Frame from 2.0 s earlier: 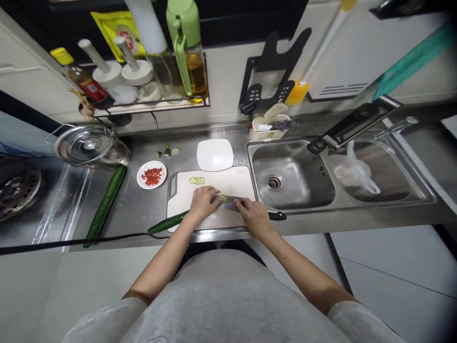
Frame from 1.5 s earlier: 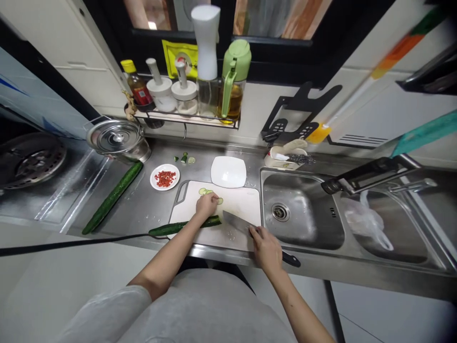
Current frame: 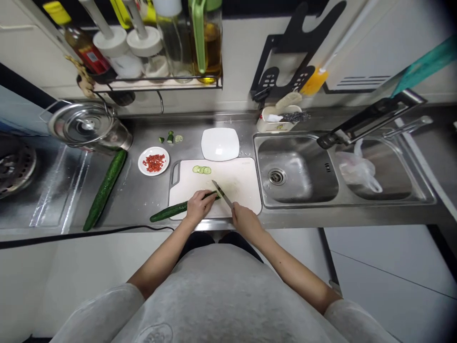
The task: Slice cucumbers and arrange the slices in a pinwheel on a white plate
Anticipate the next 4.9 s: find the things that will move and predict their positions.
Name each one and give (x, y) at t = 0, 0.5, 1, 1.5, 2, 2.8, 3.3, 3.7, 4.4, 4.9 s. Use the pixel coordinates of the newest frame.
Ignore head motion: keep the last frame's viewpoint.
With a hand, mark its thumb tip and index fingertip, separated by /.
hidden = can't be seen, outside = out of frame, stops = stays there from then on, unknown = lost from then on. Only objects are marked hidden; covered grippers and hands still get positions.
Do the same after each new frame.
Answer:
right hand: (235, 210)/(234, 211) (230, 221)/(231, 214) (232, 218)/(229, 214) (232, 217)/(228, 215) (231, 215)/(227, 214) (229, 212)/(226, 211) (229, 212)/(225, 211) (229, 213)/(225, 211) (230, 215)/(226, 214) (231, 219)/(228, 217)

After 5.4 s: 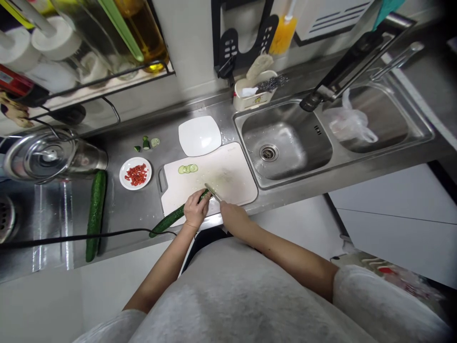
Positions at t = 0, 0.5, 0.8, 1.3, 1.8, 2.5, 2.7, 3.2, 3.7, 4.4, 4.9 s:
kitchen knife with black handle: (219, 200) (221, 200) (231, 193) (240, 186) (247, 185) (254, 187) (250, 189) (233, 192) (220, 198) stops
thin cucumber slice: hidden hidden hidden (212, 185) (208, 177) (197, 167) stops
left hand: (208, 199)/(211, 193) (207, 199)/(211, 193) (207, 198)/(207, 190) (210, 186)/(209, 180) (205, 176)/(205, 175) (191, 165)/(191, 165) (184, 176)/(186, 174) (204, 196)/(207, 191) stops
right hand: (227, 213)/(224, 211) (229, 213)/(226, 210) (240, 201)/(236, 198) (243, 190)/(233, 182) (258, 190)/(247, 183) (258, 189)/(254, 186) (247, 189)/(250, 195) (231, 194)/(233, 196) (226, 206)/(226, 205) (227, 218)/(225, 211) (229, 217)/(225, 211)

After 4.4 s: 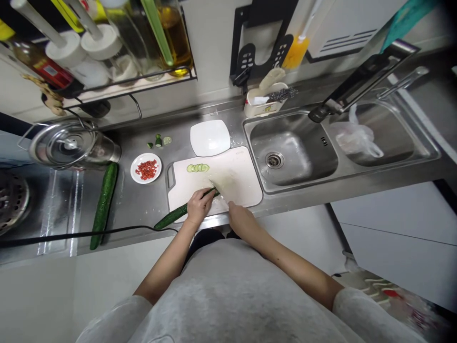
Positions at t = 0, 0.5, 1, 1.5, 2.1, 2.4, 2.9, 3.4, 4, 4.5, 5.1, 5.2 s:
kitchen knife with black handle: (225, 199) (226, 200) (226, 200) (225, 199) (223, 200) (221, 197) (220, 196) (221, 196) (222, 197) (222, 196) (231, 186) (239, 187)
left hand: (211, 197)/(215, 191) (211, 197)/(215, 191) (211, 197)/(215, 191) (212, 197)/(215, 192) (212, 197)/(215, 193) (212, 197)/(215, 193) (212, 198)/(215, 194) (213, 198)/(217, 193) (212, 198)/(217, 192) (212, 198)/(217, 192) (212, 196)/(214, 190) (209, 193)/(209, 184)
right hand: (232, 218)/(230, 211) (234, 217)/(230, 211) (233, 217)/(230, 212) (235, 215)/(229, 212) (232, 213)/(228, 212) (227, 214)/(225, 209) (227, 208)/(224, 207) (228, 206)/(224, 206) (229, 207)/(226, 206) (229, 207)/(225, 205) (241, 195)/(236, 192) (245, 191)/(240, 187)

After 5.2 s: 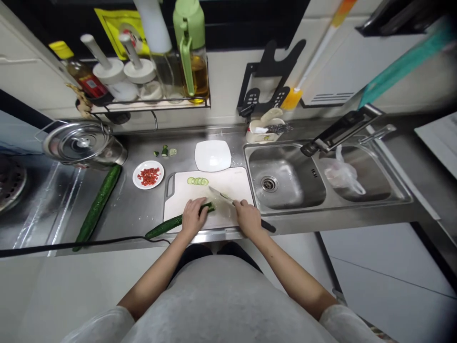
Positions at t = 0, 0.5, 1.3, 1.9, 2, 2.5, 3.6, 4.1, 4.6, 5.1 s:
kitchen knife with black handle: (234, 204) (242, 205) (250, 208) (240, 206) (239, 205) (230, 210) (217, 210) (217, 210) (215, 208) (214, 207)
thin cucumber slice: (224, 195) (224, 202) (208, 182) stops
left hand: (206, 206)/(206, 198) (223, 200)/(222, 199) (204, 179)/(206, 179) (207, 213)/(207, 201) (206, 214)/(208, 202) (205, 208)/(208, 199) (206, 209)/(210, 203) stops
right hand: (239, 209)/(235, 204) (241, 208)/(233, 201) (254, 212)/(249, 204) (237, 204)/(239, 211) (236, 204)/(238, 210) (232, 213)/(232, 213) (226, 225)/(221, 221) (225, 224)/(220, 222) (223, 221)/(219, 217) (221, 218)/(217, 215)

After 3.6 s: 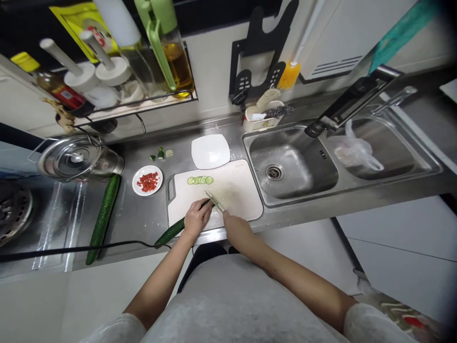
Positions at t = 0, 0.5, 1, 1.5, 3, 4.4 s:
kitchen knife with black handle: (221, 209) (221, 208) (219, 206) (218, 205) (220, 206) (242, 200)
left hand: (210, 208)/(213, 202) (210, 208)/(213, 202) (209, 208)/(212, 203) (211, 209)/(214, 204) (211, 211)/(216, 203) (206, 204)/(205, 195)
right hand: (232, 223)/(226, 219) (230, 222)/(226, 220) (228, 219)/(224, 215) (226, 216)/(222, 214) (228, 219)/(223, 215) (248, 205)/(241, 197)

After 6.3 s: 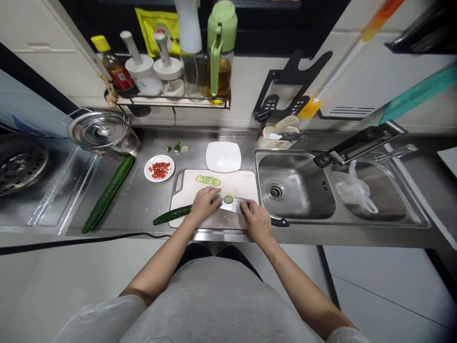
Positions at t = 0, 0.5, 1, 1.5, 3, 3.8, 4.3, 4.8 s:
kitchen knife with black handle: (245, 207) (255, 212) (257, 213) (240, 211) (221, 210) stops
thin cucumber slice: (228, 199) (224, 187) (219, 182) stops
left hand: (220, 199)/(220, 191) (222, 185)/(223, 186) (214, 179)/(214, 180) (213, 204)/(215, 200) stops
right hand: (248, 212)/(241, 203) (260, 219)/(253, 209) (260, 216)/(256, 209) (240, 209)/(238, 214) (226, 225)/(222, 220) (223, 222)/(220, 219) (224, 223)/(220, 219) (227, 225)/(222, 220)

